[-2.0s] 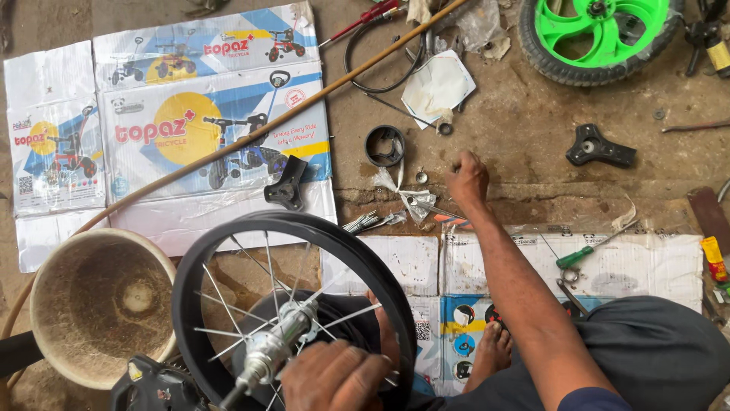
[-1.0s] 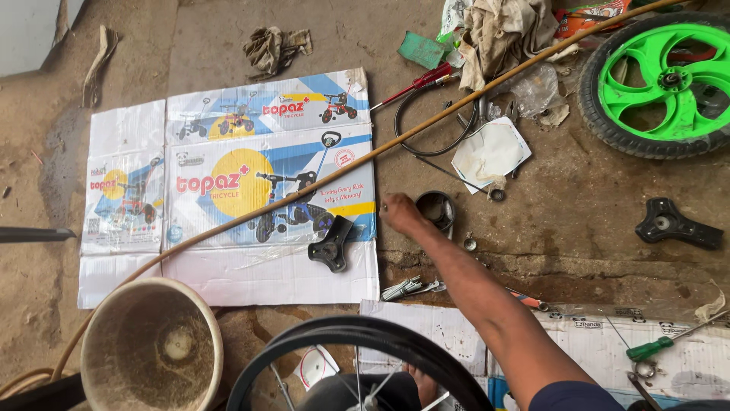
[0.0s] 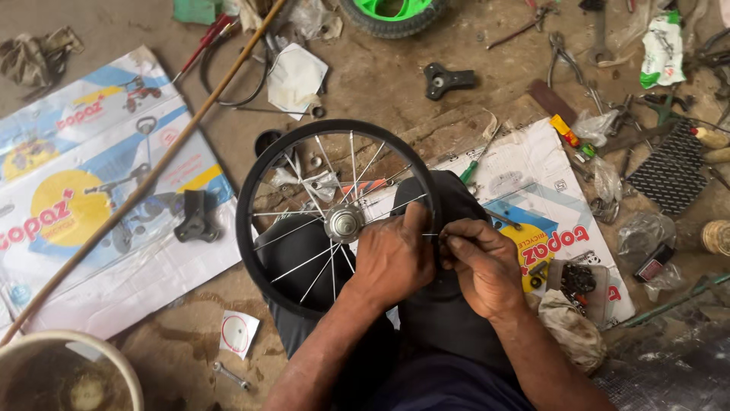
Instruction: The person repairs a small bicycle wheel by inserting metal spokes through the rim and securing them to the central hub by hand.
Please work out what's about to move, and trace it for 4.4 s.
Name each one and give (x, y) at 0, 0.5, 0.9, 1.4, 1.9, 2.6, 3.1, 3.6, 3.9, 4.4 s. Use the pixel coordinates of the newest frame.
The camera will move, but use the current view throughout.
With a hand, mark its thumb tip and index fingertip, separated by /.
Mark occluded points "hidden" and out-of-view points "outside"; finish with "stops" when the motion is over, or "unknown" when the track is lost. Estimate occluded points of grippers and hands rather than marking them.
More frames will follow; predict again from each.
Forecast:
right hand: (458, 240)/(455, 229) (451, 244)/(447, 236) (446, 244)/(445, 236) (442, 231)/(442, 248) (432, 238)/(432, 234) (439, 231)/(435, 221) (447, 243)/(445, 215) (442, 231)/(436, 223) (442, 243)/(442, 242) (441, 247)/(438, 243)

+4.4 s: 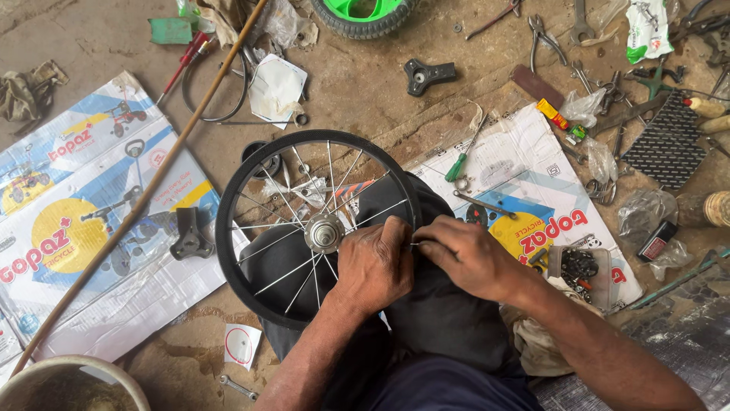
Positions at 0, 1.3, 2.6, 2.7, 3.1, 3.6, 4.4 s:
right hand: (426, 246)/(423, 242) (458, 209)/(462, 209) (431, 241)/(439, 211) (429, 241)/(436, 210) (428, 233)/(434, 212) stops

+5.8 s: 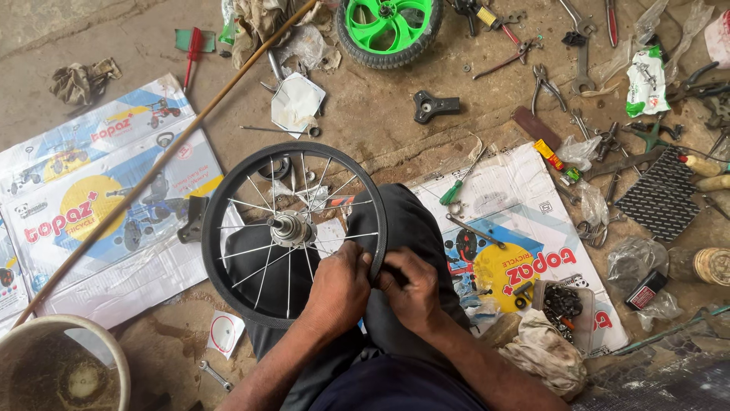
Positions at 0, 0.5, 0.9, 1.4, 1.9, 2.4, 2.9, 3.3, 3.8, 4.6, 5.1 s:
small black spoked bicycle wheel: (293, 233) (290, 228) (295, 228) (298, 228) (302, 229) (302, 234) (318, 231) (321, 231) (321, 233) (317, 237) (316, 239)
left hand: (368, 253)/(364, 262) (364, 250)/(360, 255) (366, 251)/(364, 256) (369, 254)/(368, 258) (371, 255)/(370, 262) (370, 255)/(365, 265) (371, 261)/(371, 272) (375, 269)/(376, 279) stops
right hand: (375, 272)/(376, 261) (371, 263)/(376, 256) (376, 268)/(383, 260) (379, 269)/(382, 261) (381, 267)/(387, 262) (381, 274)/(384, 270) (385, 283)/(391, 280) (384, 286)/(394, 281) (385, 287)/(391, 278) (390, 280)/(392, 278) (389, 282)/(391, 279)

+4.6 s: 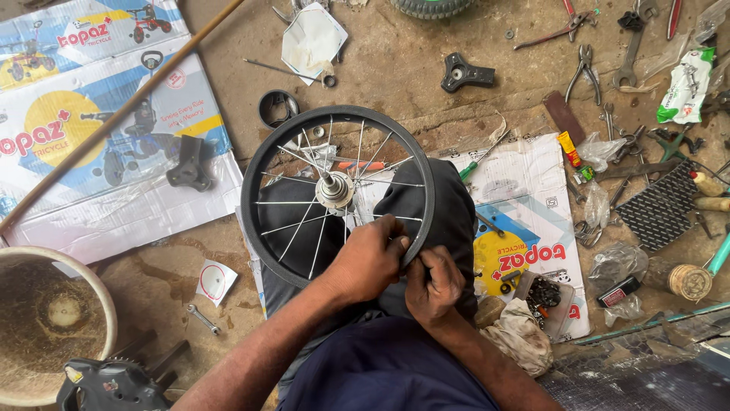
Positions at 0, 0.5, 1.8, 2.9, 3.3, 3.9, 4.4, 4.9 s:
small black spoked bicycle wheel: (336, 194) (334, 196) (338, 194) (338, 197) (338, 188) (341, 182) (345, 182) (348, 187)
left hand: (404, 242)/(400, 250) (405, 239)/(401, 248) (401, 271)/(410, 244) (406, 269)/(408, 246) (408, 234)/(401, 231) (404, 223)/(403, 228) (406, 229)/(399, 241) (411, 233)/(405, 238)
right hand: (413, 252)/(416, 251) (411, 252)/(414, 250) (412, 252)/(418, 250) (416, 257)/(418, 248) (415, 246)/(418, 244) (415, 236)/(418, 236) (407, 247)/(414, 244) (423, 248)/(425, 244)

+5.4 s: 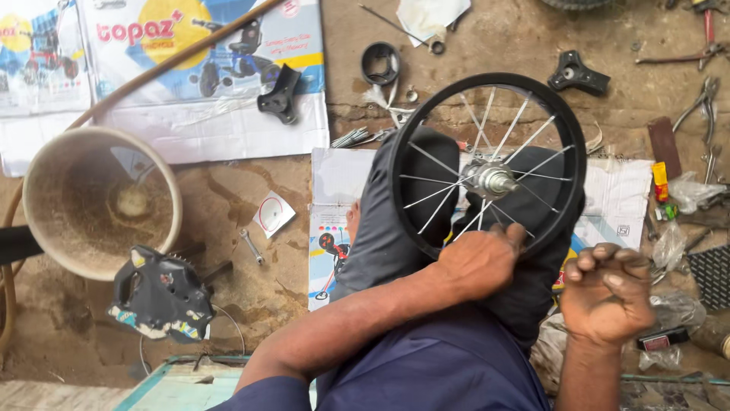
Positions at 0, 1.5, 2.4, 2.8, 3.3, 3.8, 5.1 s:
small black spoked bicycle wheel: (488, 174) (434, 200) (479, 173) stops
thin metal spoke: hidden hidden (386, 128) (419, 98) (472, 51) (579, 12) hidden
green-handled screwdriver: (571, 177) (571, 177) (571, 177) (571, 177) (571, 177) (571, 177) (544, 171)
left hand: (514, 252)/(509, 240) (295, 104)/(295, 99) (367, 139)/(364, 128) (366, 136)/(360, 122) (399, 99)/(396, 101) (572, 57)/(563, 45) (502, 175)/(499, 175)
right hand: (612, 272)/(612, 263) (458, 208)/(458, 207) (394, 141)/(394, 132) (373, 126)/(375, 126) (483, 76)/(484, 85) (685, 182)/(698, 177) (517, 184)/(523, 174)

